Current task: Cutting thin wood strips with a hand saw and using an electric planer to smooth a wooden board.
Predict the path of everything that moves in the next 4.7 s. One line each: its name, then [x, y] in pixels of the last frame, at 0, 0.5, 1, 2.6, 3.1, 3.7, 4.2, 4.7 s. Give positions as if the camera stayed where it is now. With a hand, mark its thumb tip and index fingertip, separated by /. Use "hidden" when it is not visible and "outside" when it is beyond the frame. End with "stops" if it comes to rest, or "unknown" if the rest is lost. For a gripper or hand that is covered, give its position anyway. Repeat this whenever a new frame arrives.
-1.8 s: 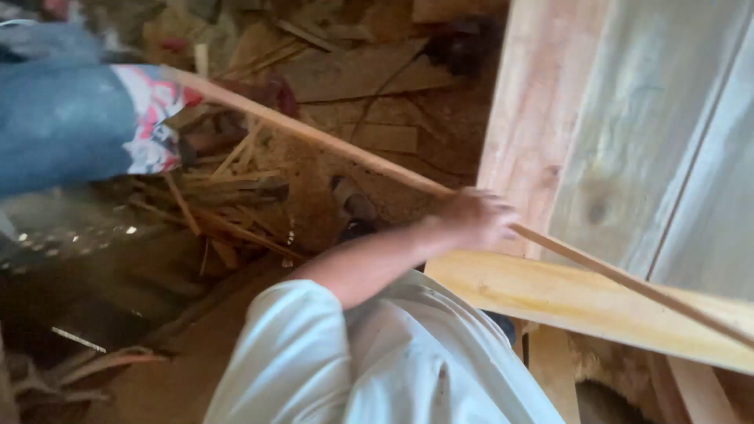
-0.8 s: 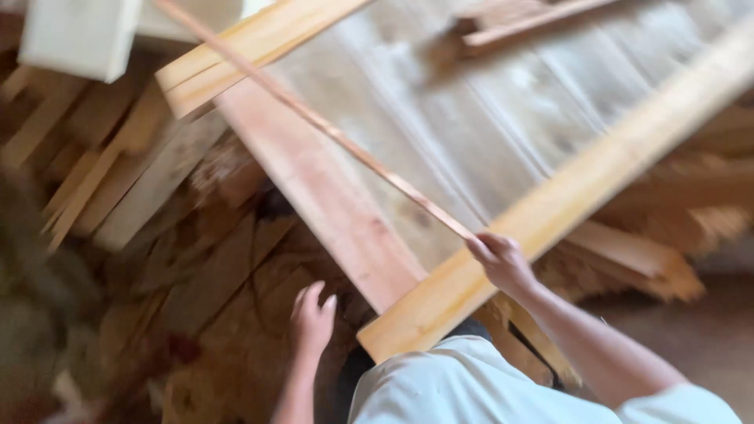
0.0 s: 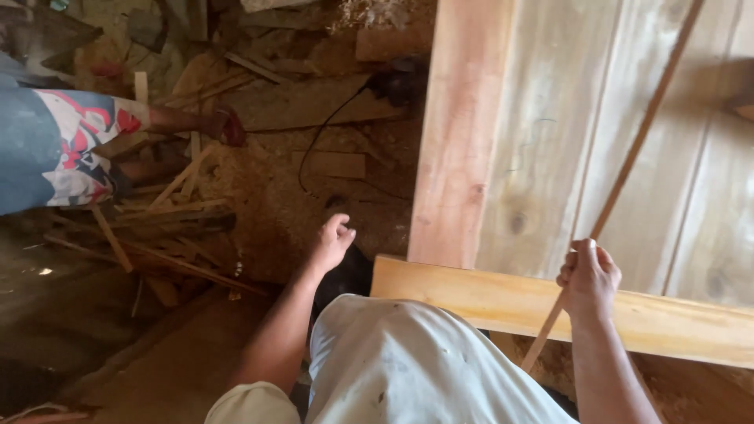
long thin wood strip: [624, 177] [594, 218] [576, 89] [528, 175] [528, 175] [528, 175] [528, 175] [540, 14]
left hand: [352, 232]/[348, 220] [316, 166]/[316, 157] [407, 71]/[415, 48] [544, 271]/[590, 250] [543, 274]/[592, 256] [633, 283]/[673, 262] outside outside
right hand: [584, 240]/[573, 246] [583, 215]/[570, 221] [498, 223]/[494, 234] outside unknown

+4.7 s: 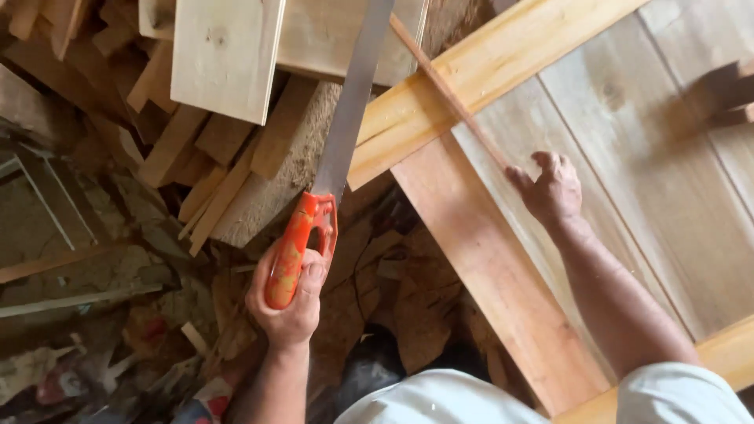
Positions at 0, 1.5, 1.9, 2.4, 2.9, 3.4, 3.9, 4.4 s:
long thin wood strip: [501, 161] [459, 92] [460, 94] [457, 87] [462, 91] stops
hand saw with orange handle: [342, 141] [385, 133] [381, 154] [369, 194] [381, 191] [374, 200] [376, 177] [386, 163]
left hand: [319, 262]/[312, 247] [372, 250]/[360, 217] [353, 257]/[357, 232] [363, 284]/[361, 258] [378, 309]/[358, 289] [375, 272]/[361, 248] [376, 217]/[364, 209] [367, 251]/[377, 219]
right hand: [511, 171]/[537, 157] [404, 81]/[408, 91] [409, 80]/[418, 90] [391, 76]/[397, 88] [393, 78]/[404, 88] [392, 83]/[405, 88] [395, 75]/[402, 90] [395, 80]/[411, 86]

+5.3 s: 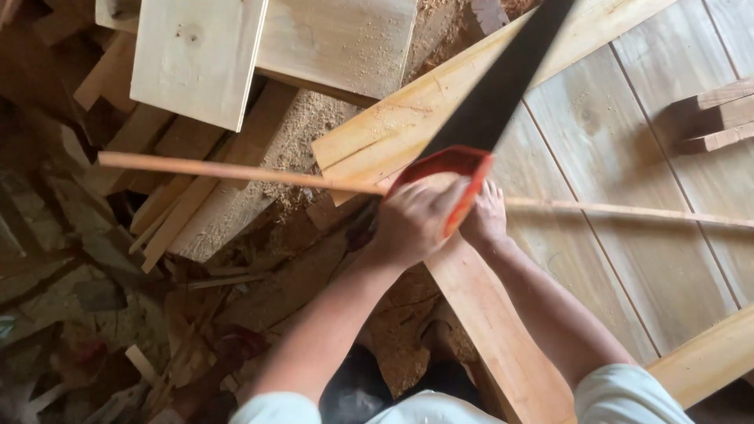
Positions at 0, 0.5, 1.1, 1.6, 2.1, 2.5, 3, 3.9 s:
long thin wood strip: [512, 203] [701, 261] [586, 281] [553, 333] [384, 338] [279, 421] [306, 409] [315, 396]
hand saw with orange handle: [489, 112] [477, 201] [477, 201] [477, 201] hidden hidden hidden hidden
left hand: [466, 202]/[467, 179] [412, 316]/[399, 330] [430, 328]/[429, 309] [486, 376]/[476, 369] [392, 423]/outside outside outside outside
right hand: [466, 212]/[467, 191] [465, 293]/[481, 287] [444, 333]/[457, 308] [518, 379]/[522, 372] [504, 387]/[528, 343] [499, 384]/[524, 337] [487, 374]/[517, 345] [485, 380]/[503, 356]

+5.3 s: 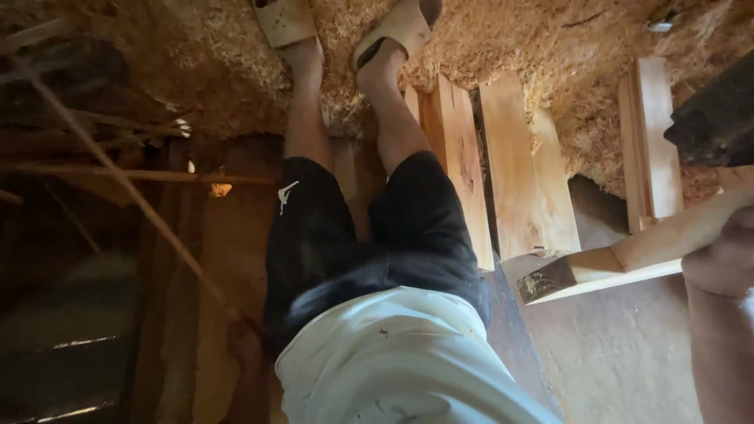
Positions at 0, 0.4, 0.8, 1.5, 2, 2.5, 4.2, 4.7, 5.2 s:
long thin wood strip: [124, 188] [116, 185] [129, 223] hidden hidden hidden hidden hidden hidden
thin wood strip: outside outside outside outside outside outside hidden [751, 382] outside
dark red electric planer: hidden hidden hidden hidden hidden outside outside [537, 39] outside
left hand: [232, 315]/[257, 331] [230, 318]/[228, 320] [253, 294]/[245, 294] [227, 202]/[224, 193] outside outside outside unknown
right hand: outside [747, 231]/[725, 245] [728, 234]/[725, 268] [424, 111]/[436, 89] [473, 51]/[472, 48] outside/[510, 3] [434, 148]/[428, 151] [529, 285]/[513, 288] [605, 328]/[606, 311]

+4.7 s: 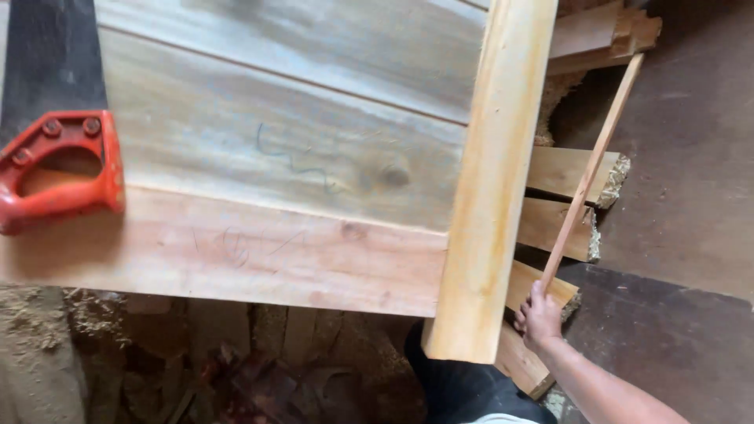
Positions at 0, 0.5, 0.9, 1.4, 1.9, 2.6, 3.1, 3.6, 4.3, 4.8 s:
thin wood strip: [589, 177] [553, 136] [412, 230] [391, 213] [388, 220] [368, 175] [358, 235] [434, 243] [495, 245] [486, 230]
dark red electric planer: [242, 389] outside [381, 303] [394, 357] [389, 353] [419, 241] [474, 43] [470, 228] [525, 360] [517, 346]
right hand: [540, 282]/[534, 302] [503, 297]/[481, 294] [398, 393]/[387, 368] [373, 401]/[374, 394] [368, 407]/[370, 415] [377, 404]/[362, 402] outside outside [426, 417]/outside [430, 403]/[423, 420]

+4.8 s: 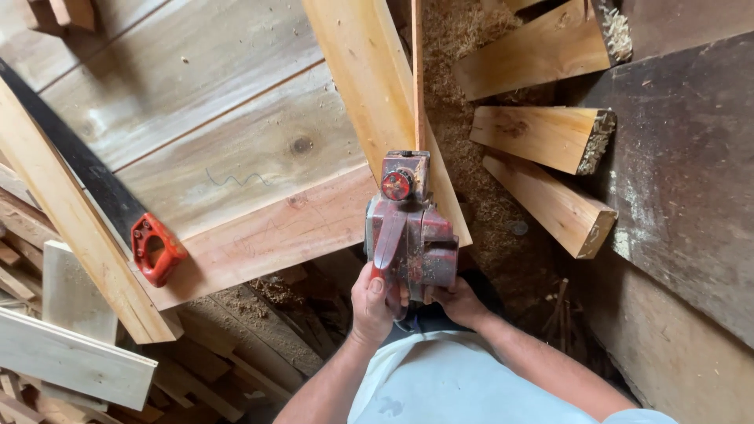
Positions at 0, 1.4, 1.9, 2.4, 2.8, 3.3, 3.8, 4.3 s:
thin wood strip: [419, 124] [409, 143] [413, 170] [415, 179] [408, 157] [411, 168] [389, 170] [375, 160]
dark red electric planer: [406, 236] [404, 254] [393, 157] [358, 74] [402, 258] [393, 169] [296, 44] [233, 164]
left hand: [379, 275]/[397, 276] [377, 305]/[396, 294] [364, 183]/[388, 190] [320, 93]/[352, 119] [373, 302]/[396, 291] [360, 197]/[383, 203] [242, 52]/[288, 68] [180, 223]/[174, 178]
right hand: [427, 286]/[425, 299] [422, 302]/[428, 316] [427, 307]/[420, 308] [426, 317]/[424, 312] [424, 305]/[435, 316] [430, 309]/[423, 306] [435, 316]/[432, 308] [481, 249]/[483, 242]

